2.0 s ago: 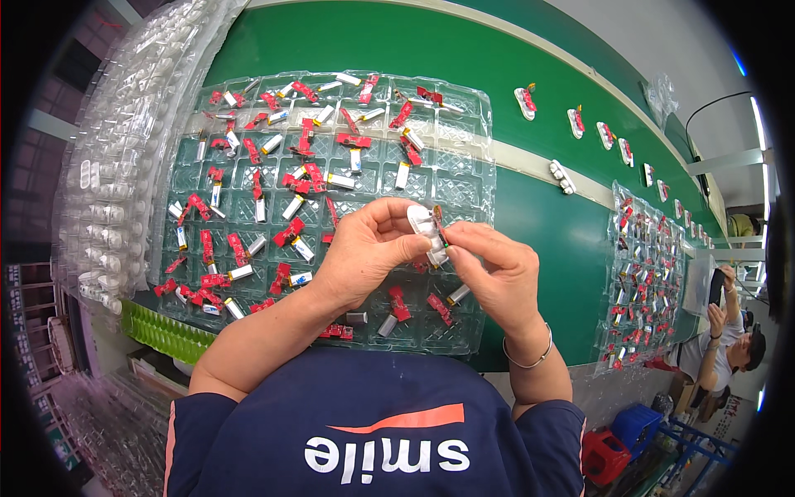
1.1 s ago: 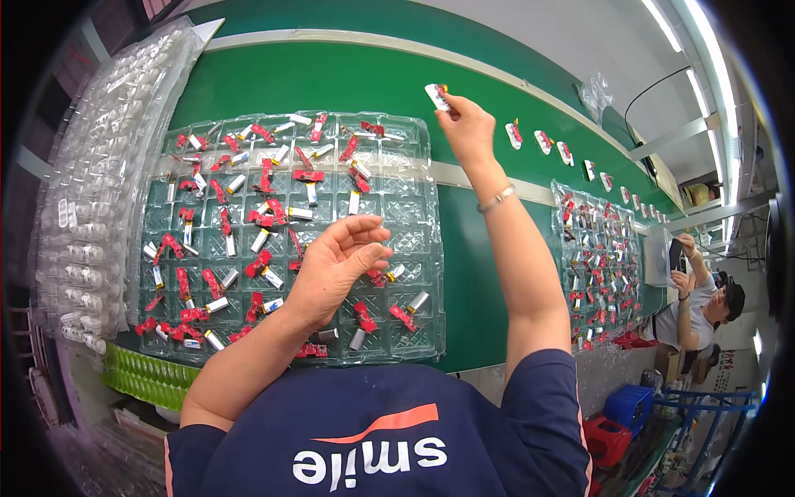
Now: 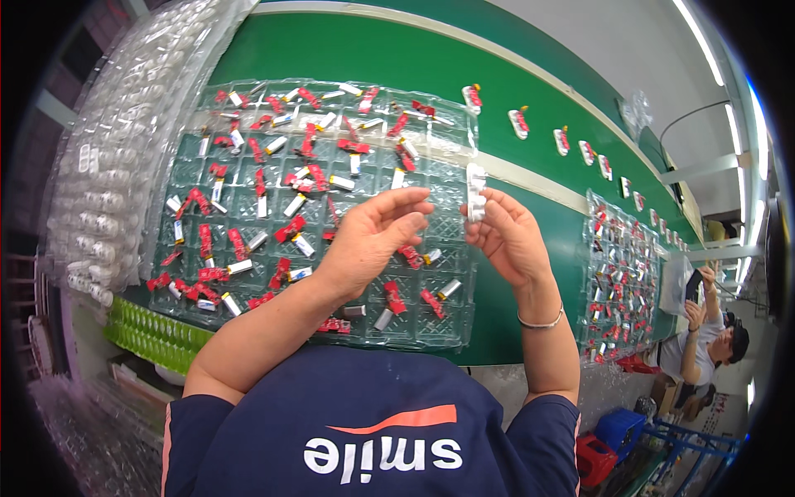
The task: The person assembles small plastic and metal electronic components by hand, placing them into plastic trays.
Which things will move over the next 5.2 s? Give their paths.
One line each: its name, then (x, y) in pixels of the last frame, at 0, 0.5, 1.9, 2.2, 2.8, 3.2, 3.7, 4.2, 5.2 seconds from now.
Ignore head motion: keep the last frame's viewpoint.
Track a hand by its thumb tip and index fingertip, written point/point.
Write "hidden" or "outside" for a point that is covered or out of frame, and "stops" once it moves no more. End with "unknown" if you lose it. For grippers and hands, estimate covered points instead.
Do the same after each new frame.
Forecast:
white plastic housing: (476, 194) (395, 190) (416, 218) (413, 212) (417, 220) (419, 221) (418, 221) (430, 167) (483, 93)
red circuit board with battery: (415, 257) (415, 257) (437, 212) (491, 179) (433, 218) (432, 217) (432, 218) (438, 159) (487, 90)
left hand: (417, 217)/(424, 196) (397, 192)/(404, 178) (418, 222)/(427, 205) (412, 211)/(419, 196) (421, 226)/(421, 210) (422, 230)/(420, 213) (424, 233)/(421, 214) (403, 207)/(402, 188) (376, 180)/(386, 169)
right hand: (489, 200)/(476, 191) (435, 260)/(441, 242) (449, 223)/(443, 213) (499, 193)/(480, 183) (437, 237)/(439, 219) (437, 238)/(438, 221) (435, 238)/(435, 221) (443, 195)/(448, 155) (442, 104)/(449, 103)

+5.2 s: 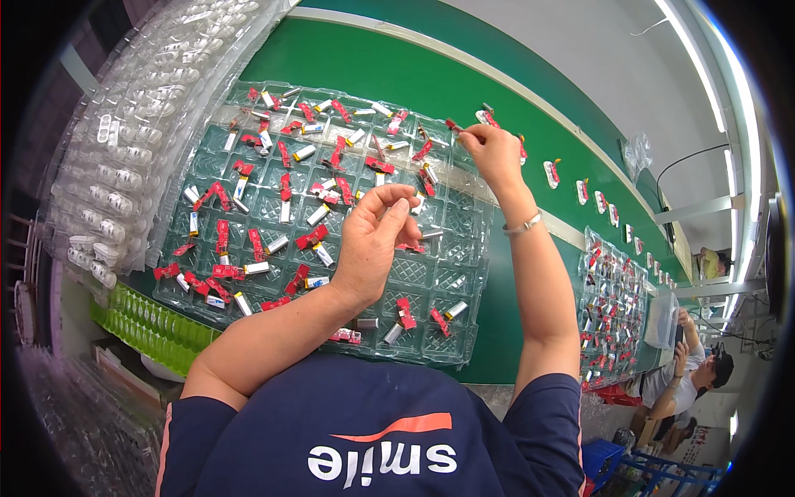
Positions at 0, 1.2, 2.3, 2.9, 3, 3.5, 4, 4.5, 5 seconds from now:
red circuit board with battery: (455, 127) (445, 243) hidden (418, 210) (420, 204) (467, 184) (479, 192) (463, 206) (468, 212)
white plastic housing: hidden hidden hidden hidden (113, 121) (370, 160) (459, 245) (440, 242) (430, 232)
white plastic housing: hidden hidden hidden hidden hidden hidden (471, 248) (465, 249) (456, 234)
left hand: (403, 203)/(412, 193) (435, 233)/(443, 215) (449, 224)/(445, 222) (113, 116)/(93, 113) (118, 130)/(105, 126) (367, 181)/(363, 142) (464, 243)/(471, 230) (440, 238)/(456, 218) (429, 225)/(442, 201)
right hand: (462, 135)/(468, 135) (552, 262)/(553, 257) (453, 239)/(459, 227) (427, 215)/(423, 208) (431, 211)/(425, 206) (475, 196)/(458, 188) (480, 200)/(479, 193) (467, 221)/(468, 214) (469, 233)/(475, 226)

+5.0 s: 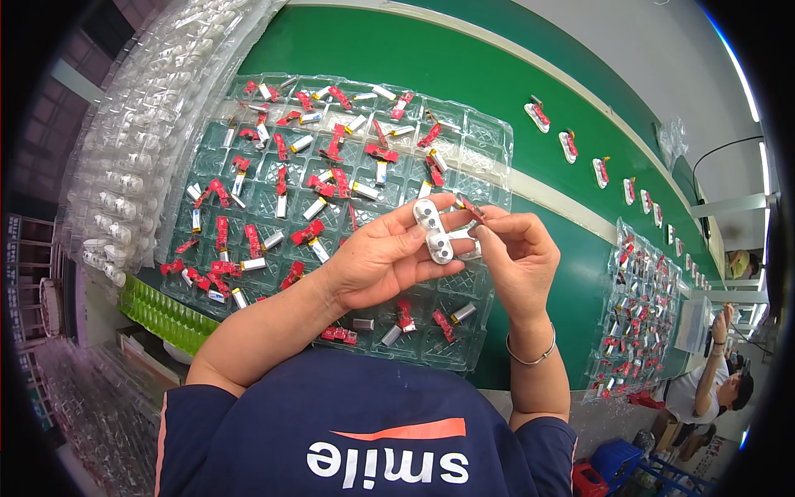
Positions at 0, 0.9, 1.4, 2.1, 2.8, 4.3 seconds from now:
red circuit board with battery: (472, 210) (461, 208) (443, 222) (461, 227) (449, 219) (448, 219)
left hand: (429, 224)/(450, 194) (432, 227)/(444, 209) (432, 235)/(436, 206) (439, 245)/(453, 225) (432, 232)/(448, 214) (430, 234)/(440, 212)
right hand: (480, 233)/(487, 225) (471, 241)/(475, 222) (456, 246)/(458, 226) (467, 234)/(471, 218) (457, 241)/(461, 217) (463, 240)/(460, 206)

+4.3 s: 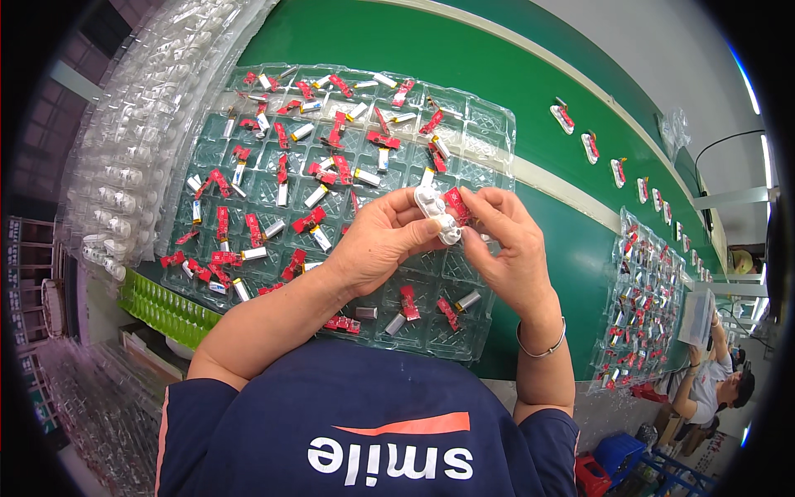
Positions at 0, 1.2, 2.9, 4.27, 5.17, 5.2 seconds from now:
right hand: (470, 228)/(467, 193) (463, 237)/(460, 213) (444, 238)/(454, 208) (469, 229)/(466, 210) stops

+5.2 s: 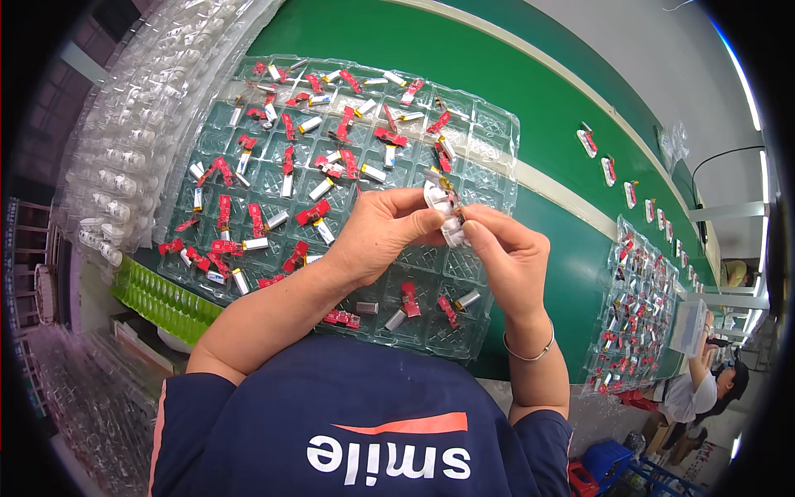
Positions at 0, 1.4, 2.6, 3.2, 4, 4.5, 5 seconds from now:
red circuit board with battery: (455, 203) (453, 209) (444, 209) (450, 200) (552, 127) stops
white plastic housing: (445, 212) (445, 218) (440, 218) (440, 207) (548, 130) stops
white plastic housing: hidden hidden hidden hidden (456, 224) (471, 200) (396, 167)
left hand: (441, 210)/(455, 204) (446, 220)/(456, 214) (445, 220)/(456, 212) (441, 213)/(453, 198) (413, 180)/(422, 166) (441, 207)/(446, 177) (393, 156)/(407, 151)
right hand: (468, 229)/(466, 213) (468, 236)/(467, 218) (466, 237)/(467, 223) (455, 238)/(466, 209) (515, 148)/(526, 132) (480, 210)/(478, 207) (477, 202)/(480, 186)

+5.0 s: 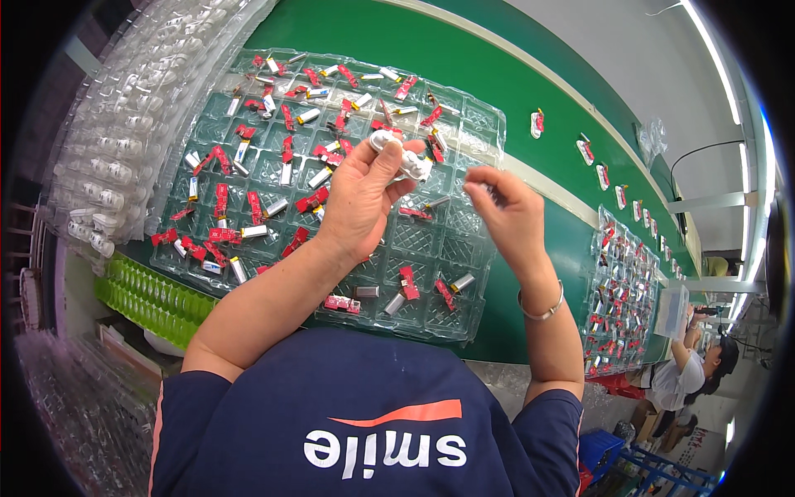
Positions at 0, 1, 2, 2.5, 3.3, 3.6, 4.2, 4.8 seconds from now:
white plastic housing: (400, 154) (427, 183) (434, 203) (430, 205) (445, 213) (447, 215) (446, 214) (445, 208)
red circuit board with battery: (419, 212) (484, 170) (464, 193) (447, 201) (477, 194) (459, 206) (456, 207) (462, 201)
left hand: (395, 145)/(407, 141) (412, 162)/(441, 162) (440, 207)/(448, 195) (446, 220)/(448, 207) (443, 223)/(442, 198) (446, 227)/(448, 193) (447, 225)/(448, 201) (444, 217)/(443, 192)
right hand: (470, 191)/(473, 176) (491, 172)/(494, 152) (483, 205)/(477, 195) (462, 229)/(463, 218) (482, 218)/(479, 204) (470, 225)/(467, 213) (469, 226)/(466, 215) (470, 220)/(468, 209)

